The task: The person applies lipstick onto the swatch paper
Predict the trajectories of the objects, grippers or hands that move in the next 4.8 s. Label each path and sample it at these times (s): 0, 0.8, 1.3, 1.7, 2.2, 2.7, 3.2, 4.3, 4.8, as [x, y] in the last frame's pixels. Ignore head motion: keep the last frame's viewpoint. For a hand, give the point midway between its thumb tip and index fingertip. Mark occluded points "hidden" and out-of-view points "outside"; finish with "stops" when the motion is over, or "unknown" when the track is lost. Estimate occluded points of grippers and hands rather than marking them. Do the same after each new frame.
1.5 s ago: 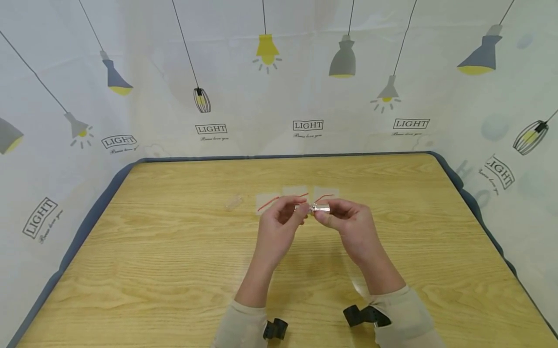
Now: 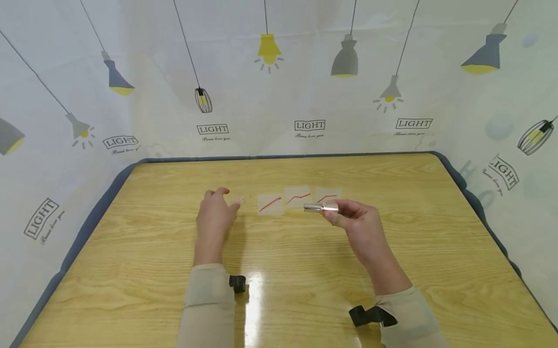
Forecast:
silver lipstick tube: [322, 208] [322, 209] [321, 209] [322, 209] [325, 206] [327, 205] [322, 206] [314, 209] [337, 198]
clear lipstick cap: [237, 201] [237, 203] [236, 197] [236, 203] [260, 203] [281, 206] [282, 206] [298, 208] [326, 191]
left hand: [237, 196] [236, 204] [239, 195] [251, 196] [270, 197] [286, 206] [288, 205] [292, 205] [322, 183]
right hand: [322, 208] [324, 209] [322, 210] [322, 209] [324, 205] [326, 204] [321, 206] [312, 209] [330, 201]

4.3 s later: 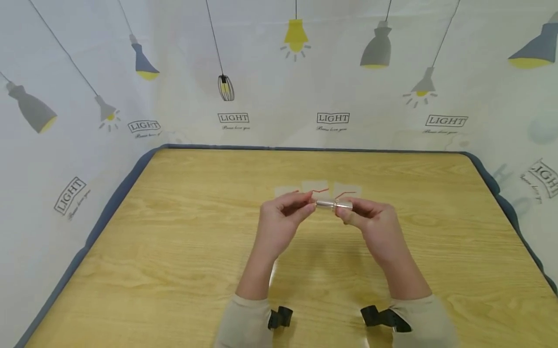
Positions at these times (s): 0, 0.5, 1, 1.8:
silver lipstick tube: [336, 205] [360, 195] [391, 189] [401, 206]
clear lipstick cap: [320, 203] [350, 188] [393, 176] [397, 200]
left hand: [313, 199] [347, 179] [389, 176] [397, 204]
right hand: [333, 205] [353, 198] [380, 193] [389, 212]

